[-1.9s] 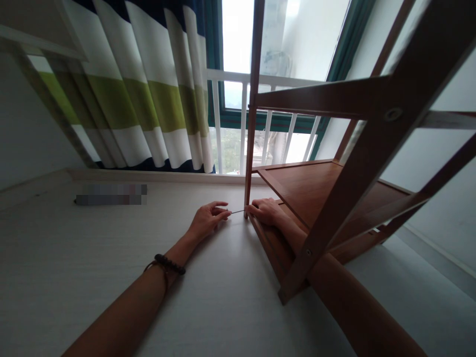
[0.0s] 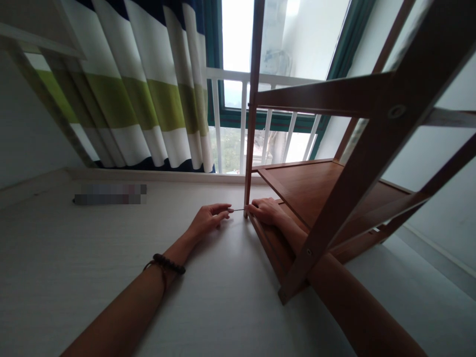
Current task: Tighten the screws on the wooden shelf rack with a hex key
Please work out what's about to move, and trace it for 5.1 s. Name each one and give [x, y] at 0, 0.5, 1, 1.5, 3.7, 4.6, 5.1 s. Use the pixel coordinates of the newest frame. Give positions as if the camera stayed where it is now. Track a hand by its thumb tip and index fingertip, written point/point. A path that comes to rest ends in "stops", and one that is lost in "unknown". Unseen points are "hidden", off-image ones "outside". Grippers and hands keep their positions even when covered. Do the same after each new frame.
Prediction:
left hand: [233, 212]/[233, 206] [232, 210]/[230, 209] [232, 214]/[234, 215] [234, 217]/[234, 216] [233, 213]/[231, 212] [234, 213]/[235, 210] [233, 213]/[236, 209]

